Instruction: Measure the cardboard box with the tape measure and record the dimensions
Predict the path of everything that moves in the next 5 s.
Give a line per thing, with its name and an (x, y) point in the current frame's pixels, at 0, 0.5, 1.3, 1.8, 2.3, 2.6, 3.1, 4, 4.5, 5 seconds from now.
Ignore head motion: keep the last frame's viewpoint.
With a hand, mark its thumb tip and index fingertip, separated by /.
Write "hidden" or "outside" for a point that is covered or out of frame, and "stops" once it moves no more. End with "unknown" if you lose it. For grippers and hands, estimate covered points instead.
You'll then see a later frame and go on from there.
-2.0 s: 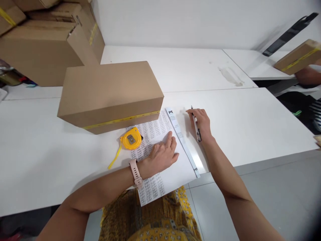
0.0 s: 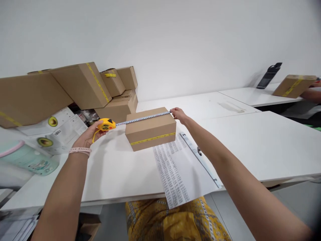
yellow tape measure: (106, 125) (115, 122) (155, 149) (157, 143) (123, 154) (120, 147) (147, 154) (177, 164) (177, 176) (177, 183)
oblong cardboard box with yellow tape: (150, 129) (150, 129) (150, 129) (150, 129) (150, 129) (150, 128) (156, 124) (156, 126) (155, 131) (156, 130)
left hand: (107, 122)/(108, 121) (114, 119)/(117, 119) (157, 145)/(160, 145) (156, 133)/(160, 136) (133, 152)/(123, 147) (125, 144)/(122, 141) (155, 157)/(146, 145) (188, 171)/(174, 157) (188, 188)/(176, 168) (186, 196)/(175, 173)
right hand: (169, 111)/(172, 112) (164, 113)/(165, 119) (146, 108)/(150, 112) (147, 111)/(149, 113) (167, 104)/(165, 111) (170, 108)/(165, 114) (170, 105)/(166, 107) (164, 110)/(155, 107) (163, 116)/(159, 108) (167, 134)/(167, 125)

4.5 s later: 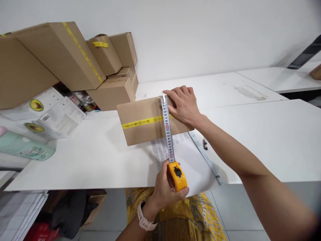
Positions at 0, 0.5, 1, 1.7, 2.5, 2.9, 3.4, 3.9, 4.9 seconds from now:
yellow tape measure: (177, 176) (176, 180) (176, 182) (175, 178) (148, 113) stops
black and clear pen: (205, 142) (205, 142) (205, 142) (205, 142) (216, 128) (207, 137) (188, 137) stops
oblong cardboard box with yellow tape: (155, 120) (156, 118) (159, 112) stops
left hand: (189, 188)/(176, 163) (186, 195)/(175, 168) (185, 199)/(175, 169) (183, 192)/(163, 160) (158, 121)/(154, 108) (177, 158)/(178, 157) (176, 157)/(179, 155) (174, 156)/(177, 155) (174, 153)/(175, 153)
right hand: (165, 102)/(161, 91) (169, 125)/(169, 113) (187, 101)/(177, 93) (184, 151)/(183, 154) (214, 126)/(210, 123) (209, 125)/(199, 135) (170, 138)/(176, 139) (173, 141)/(180, 143) (174, 141)/(181, 144)

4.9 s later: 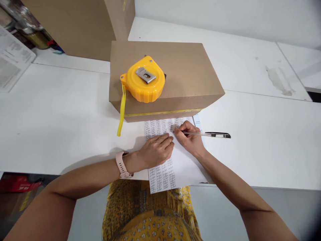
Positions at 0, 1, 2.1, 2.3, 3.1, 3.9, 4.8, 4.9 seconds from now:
black and clear pen: (202, 134) (202, 133) (205, 124) (202, 127) stops

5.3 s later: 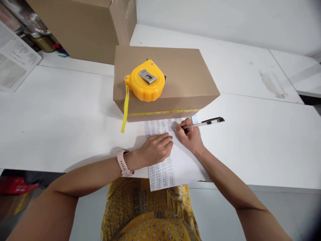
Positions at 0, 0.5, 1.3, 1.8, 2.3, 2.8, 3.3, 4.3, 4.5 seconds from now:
yellow tape measure: (147, 81) (147, 81) (155, 83) (171, 110) (39, 65) (74, 62) (82, 59) (176, 116) (178, 118)
black and clear pen: (201, 124) (211, 127) (203, 132) stops
left hand: (171, 146)/(172, 144) (170, 143)/(177, 142) (169, 101)/(154, 70) (186, 115)/(178, 97) (21, 38)/(59, 60) (65, 46)/(86, 60) (74, 45)/(92, 54) (206, 109)/(191, 113) (207, 117)/(192, 117)
right hand: (178, 126)/(184, 130) (216, 118)/(206, 112) (240, 115)/(232, 103) (222, 87)/(196, 107) (221, 66)/(231, 71) (198, 63)/(196, 69) (196, 63)/(190, 74) (160, 41)/(165, 52) (160, 46)/(164, 52)

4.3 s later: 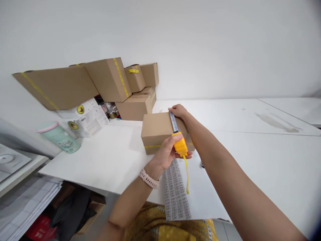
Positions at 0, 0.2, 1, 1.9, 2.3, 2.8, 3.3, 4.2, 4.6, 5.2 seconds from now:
yellow tape measure: (180, 145) (182, 146) (142, 149) (176, 164) (179, 165) (176, 178) (179, 195) (180, 196) (158, 142) (156, 126)
black and clear pen: (203, 164) (203, 164) (203, 164) (203, 164) (203, 164) (203, 164) (203, 164) (203, 164) (207, 150) (227, 145)
oblong cardboard box with yellow tape: (166, 133) (166, 133) (169, 130) (170, 123) (169, 123) (169, 128) (167, 133) (168, 131) stops
left hand: (183, 134)/(183, 139) (185, 137)/(185, 141) (147, 146)/(142, 141) (184, 168)/(178, 156) (187, 170)/(181, 158) (183, 186)/(178, 165) (187, 213)/(181, 183) (189, 215)/(175, 173) (171, 166)/(156, 138) (174, 145)/(176, 137)
right hand: (168, 109)/(172, 112) (169, 111)/(171, 113) (196, 120)/(191, 119) (183, 104)/(174, 100) (182, 106)/(173, 104) (177, 113)/(177, 107) (185, 134)/(181, 129) (187, 170)/(185, 171) (201, 155)/(204, 153) (223, 146)/(221, 142)

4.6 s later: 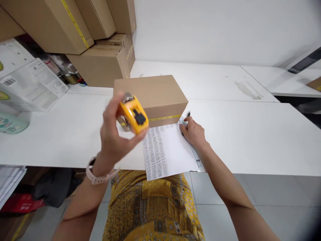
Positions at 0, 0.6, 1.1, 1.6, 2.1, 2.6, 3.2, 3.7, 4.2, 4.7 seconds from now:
yellow tape measure: (133, 114) (132, 93) stops
black and clear pen: (188, 119) (207, 113) (209, 123) (187, 125) (186, 123) stops
left hand: (151, 139)/(129, 108) (154, 116)/(157, 106) (164, 138)/(166, 138) (163, 136)/(163, 138) stops
right hand: (182, 124)/(184, 122) (205, 114)/(203, 110) (217, 116)/(203, 125) (171, 127)/(173, 129) (169, 127)/(174, 129) (170, 128)/(175, 130) stops

